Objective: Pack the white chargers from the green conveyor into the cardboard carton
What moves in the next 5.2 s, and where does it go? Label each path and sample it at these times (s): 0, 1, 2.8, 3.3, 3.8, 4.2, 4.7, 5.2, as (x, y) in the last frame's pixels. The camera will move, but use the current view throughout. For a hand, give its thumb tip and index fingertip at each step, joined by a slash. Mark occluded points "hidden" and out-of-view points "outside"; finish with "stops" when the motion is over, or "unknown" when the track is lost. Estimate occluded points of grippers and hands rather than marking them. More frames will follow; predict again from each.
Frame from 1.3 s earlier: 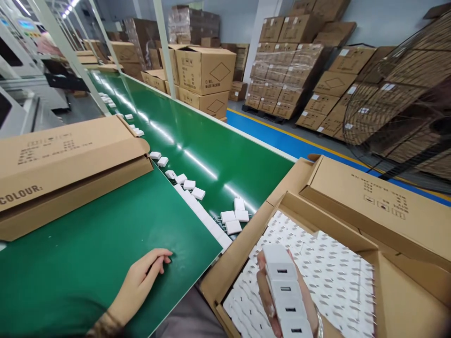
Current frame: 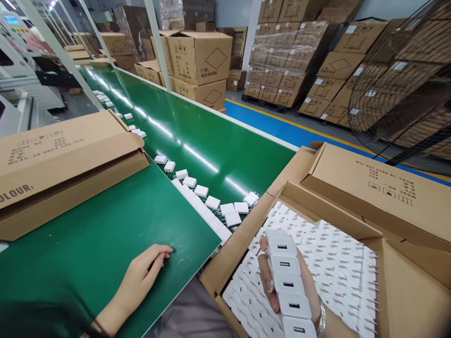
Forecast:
row of white chargers: (289, 285) (307, 201) hidden hidden hidden hidden hidden hidden
row of white chargers: hidden hidden (226, 212) (185, 233) (179, 242) (172, 247) (250, 266) (302, 281)
left hand: (164, 255)/(171, 257) (214, 224)/(224, 223) (184, 221)/(197, 212) (166, 251)/(178, 239) (170, 264)/(176, 237) (152, 272)/(154, 270) (158, 276)/(165, 288) (221, 233)/(230, 234)
right hand: (287, 239)/(262, 250) (302, 192)/(304, 196) (224, 219)/(227, 212) unknown

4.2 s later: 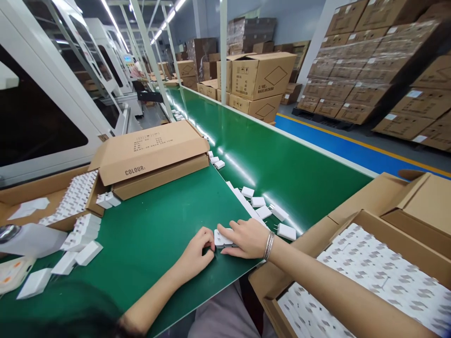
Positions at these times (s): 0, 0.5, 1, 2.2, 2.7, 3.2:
row of white chargers: (225, 238) (313, 283) (391, 324) (407, 330) (402, 332) outside
left hand: (208, 253)/(211, 252) (217, 258)/(222, 270) (271, 242)/(281, 246) (269, 248)/(279, 247) (271, 244)/(278, 246) (278, 240)/(278, 248)
right hand: (220, 253)/(218, 229) (309, 250)/(290, 256) (379, 281)/(349, 295) (396, 284)/(355, 281) (395, 279)/(362, 308) outside

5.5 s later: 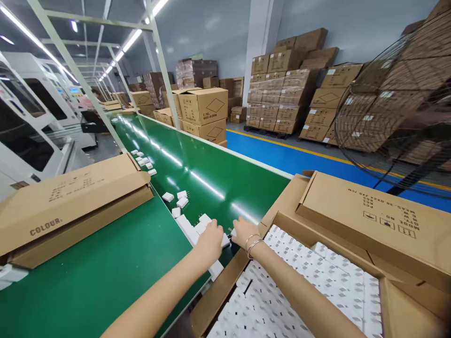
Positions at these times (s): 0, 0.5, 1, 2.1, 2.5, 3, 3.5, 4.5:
row of white chargers: (223, 239) (219, 234) (161, 274) (172, 271) (167, 270) (184, 273) (255, 286) (258, 289)
left hand: (212, 244)/(220, 238) (223, 247)/(223, 230) (165, 280)/(170, 262) (169, 285)/(173, 264) (148, 299)/(155, 265) (143, 296)/(154, 294) (147, 284)/(153, 291) (148, 286)/(153, 293)
right hand: (230, 233)/(234, 228) (239, 226)/(242, 221) (235, 235)/(238, 230) (174, 295)/(171, 260) (161, 290)/(163, 264) (170, 267)/(176, 261) (254, 256)/(228, 275) (262, 248)/(242, 263)

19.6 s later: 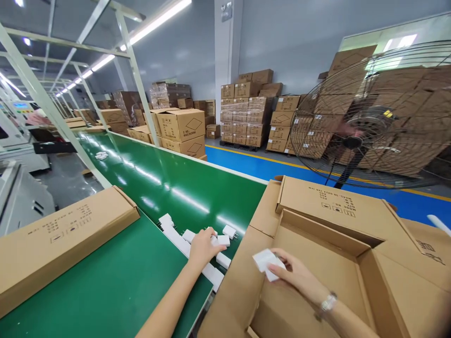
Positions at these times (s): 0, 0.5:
left hand: (222, 248)/(215, 239) (212, 248)/(218, 241)

